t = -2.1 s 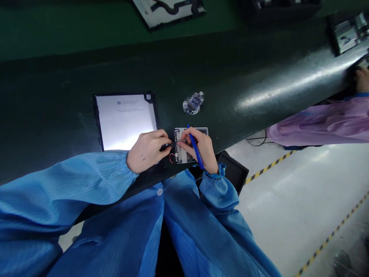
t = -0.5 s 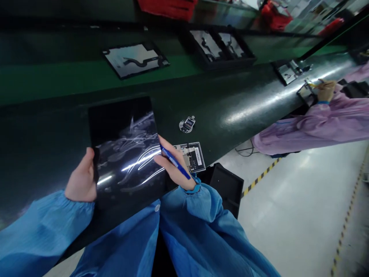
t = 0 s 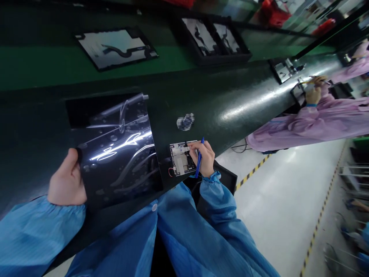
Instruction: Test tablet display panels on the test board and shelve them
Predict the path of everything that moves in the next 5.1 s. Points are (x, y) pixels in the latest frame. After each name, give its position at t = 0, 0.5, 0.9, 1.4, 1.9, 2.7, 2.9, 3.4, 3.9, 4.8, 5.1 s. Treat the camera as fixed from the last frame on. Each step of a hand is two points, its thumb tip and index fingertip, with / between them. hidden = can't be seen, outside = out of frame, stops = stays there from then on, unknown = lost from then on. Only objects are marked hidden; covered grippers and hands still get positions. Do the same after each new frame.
tablet display panel: (122, 152) (125, 151) (127, 150) (126, 150) (128, 157) (129, 150) (130, 154) (135, 156) (136, 151) (140, 156) (142, 158)
tablet display panel: (200, 37) (200, 37) (200, 37) (200, 37) (200, 37) (171, 2) (191, 44) (219, 93) (215, 98) stops
blue pen: (199, 158) (198, 158) (165, 165) (161, 165) (230, 67) (230, 43) (233, 86) (222, 137) (178, 174) (173, 139) (192, 167)
black two-compartment tray: (214, 40) (214, 40) (214, 40) (214, 40) (214, 40) (193, 10) (214, 52) (231, 116) (226, 121) stops
right hand: (192, 147)/(189, 150) (191, 147)/(190, 150) (148, 161)/(164, 126) (137, 164)/(165, 125) (231, 70)/(224, 66) (228, 36)/(230, 36) (230, 83)/(234, 81) (219, 135)/(223, 134) (167, 177)/(154, 170) (156, 135)/(163, 141) (166, 167)/(172, 168)

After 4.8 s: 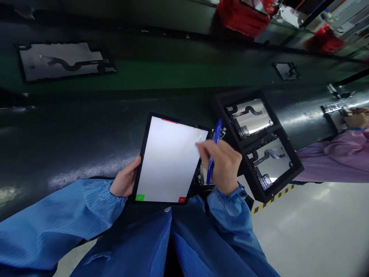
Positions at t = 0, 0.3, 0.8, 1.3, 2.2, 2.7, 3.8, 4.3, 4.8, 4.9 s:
tablet display panel: (170, 160) (171, 161) (171, 162) (172, 166) (176, 164) (173, 165) (159, 164) (163, 162) (160, 162) (160, 162)
blue pen: (213, 152) (232, 183) (224, 166) (215, 134) (203, 126) (202, 127) (189, 149) (207, 170) (225, 164) (225, 164)
left hand: (144, 152)/(157, 148) (143, 155)/(156, 154) (145, 153)/(161, 154) (147, 156)/(161, 157) (145, 151)/(164, 147) (143, 152)/(159, 149) (137, 156)/(154, 153) (138, 157)/(153, 156) (133, 158)/(144, 154) (132, 158)/(141, 153)
right hand: (199, 145)/(201, 152) (206, 177)/(210, 179) (194, 170)/(205, 180) (190, 148)/(197, 127) (192, 114)/(187, 114) (192, 115)/(185, 115) (165, 174)/(166, 143) (189, 166)/(183, 163) (216, 158)/(213, 159) (216, 158)/(212, 158)

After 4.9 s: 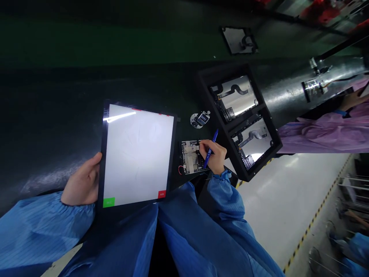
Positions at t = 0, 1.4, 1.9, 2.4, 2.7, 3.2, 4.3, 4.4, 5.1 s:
tablet display panel: (138, 155) (136, 157) (51, 89) hidden outside outside hidden hidden hidden
tablet display panel: (234, 99) (234, 99) (234, 99) (234, 99) (234, 99) (234, 99) (244, 65) (217, 31) (140, 145)
blue pen: (210, 149) (189, 151) (213, 132) (231, 142) (230, 146) (278, 174) (259, 175) (261, 173) (214, 180)
right hand: (202, 144)/(198, 144) (184, 157)/(185, 152) (204, 128)/(206, 115) (222, 136)/(226, 123) (222, 140)/(223, 132) (262, 165)/(281, 163) (257, 166)/(267, 165) (257, 164)/(268, 163) (201, 161)/(198, 163)

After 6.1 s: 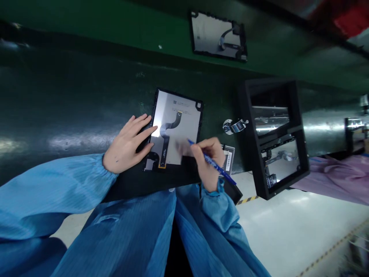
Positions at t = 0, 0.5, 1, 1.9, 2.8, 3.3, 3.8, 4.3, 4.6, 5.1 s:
tablet display panel: (175, 132) (176, 137) (179, 135) (179, 135) (179, 135) (179, 135) (182, 139) (191, 137) (155, 135) (146, 134)
blue pen: (211, 162) (202, 125) (248, 169) (228, 164) (223, 161) (214, 167) (222, 173) (234, 165) (230, 178) (231, 166)
left hand: (151, 142)/(158, 128) (156, 134)/(162, 126) (210, 159)/(210, 155) (203, 156)/(199, 156) (203, 156)/(198, 156) (156, 147)/(154, 125) (179, 127)/(182, 129) (163, 118)/(170, 117) (138, 121)/(143, 122) (124, 138)/(126, 119)
right hand: (193, 142)/(196, 148) (186, 125)/(192, 124) (223, 161)/(231, 160) (217, 153)/(219, 153) (208, 157)/(212, 152) (194, 178)/(207, 144) (203, 186)/(218, 138) (226, 152)/(232, 130) (219, 160)/(223, 138) (228, 154)/(223, 158)

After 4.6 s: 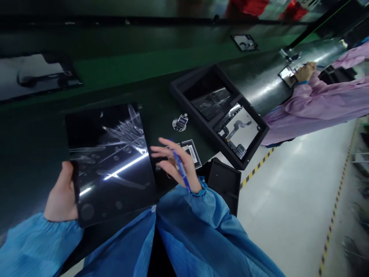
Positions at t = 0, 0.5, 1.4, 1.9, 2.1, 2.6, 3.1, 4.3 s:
tablet display panel: (111, 163) (109, 165) (121, 159) (125, 159) (125, 160) (140, 163) (140, 162) (135, 167)
blue pen: (181, 169) (194, 155) (165, 167) (159, 171) (162, 169) (172, 134) (192, 174) (162, 118)
left hand: (77, 161)/(92, 158) (83, 181)/(77, 162) (81, 160)/(112, 157) (84, 164)/(104, 156) (84, 165)/(103, 157) (98, 168)/(122, 161) (95, 168)/(120, 163) (97, 169)/(120, 161)
right hand: (162, 159)/(162, 138) (187, 146)/(185, 152) (151, 164)/(160, 132) (137, 173)/(159, 135) (145, 165)/(162, 134) (153, 124)/(162, 132) (168, 167)/(172, 170) (139, 107)/(135, 98)

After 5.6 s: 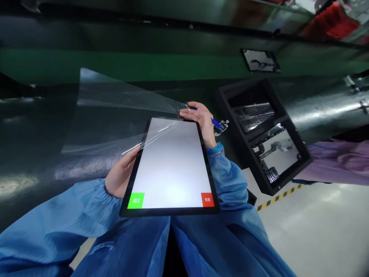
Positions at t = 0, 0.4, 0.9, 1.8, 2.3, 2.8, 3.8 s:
tablet display panel: (173, 162) (173, 163) (170, 154) (162, 153) (161, 154) (162, 154) (151, 145)
blue pen: (212, 121) (215, 117) (236, 127) (226, 165) (223, 163) (222, 162) (229, 143)
left hand: (142, 147)/(160, 149) (143, 154)/(163, 152) (143, 148)/(161, 149) (135, 151)/(149, 147) (136, 150)/(151, 146) (137, 150)/(154, 145) (126, 140)/(133, 133)
right hand: (197, 107)/(189, 104) (209, 107)/(199, 101) (205, 126)/(215, 104) (219, 153)/(215, 153) (216, 152)/(212, 151) (216, 152)/(210, 151) (222, 137)/(230, 122)

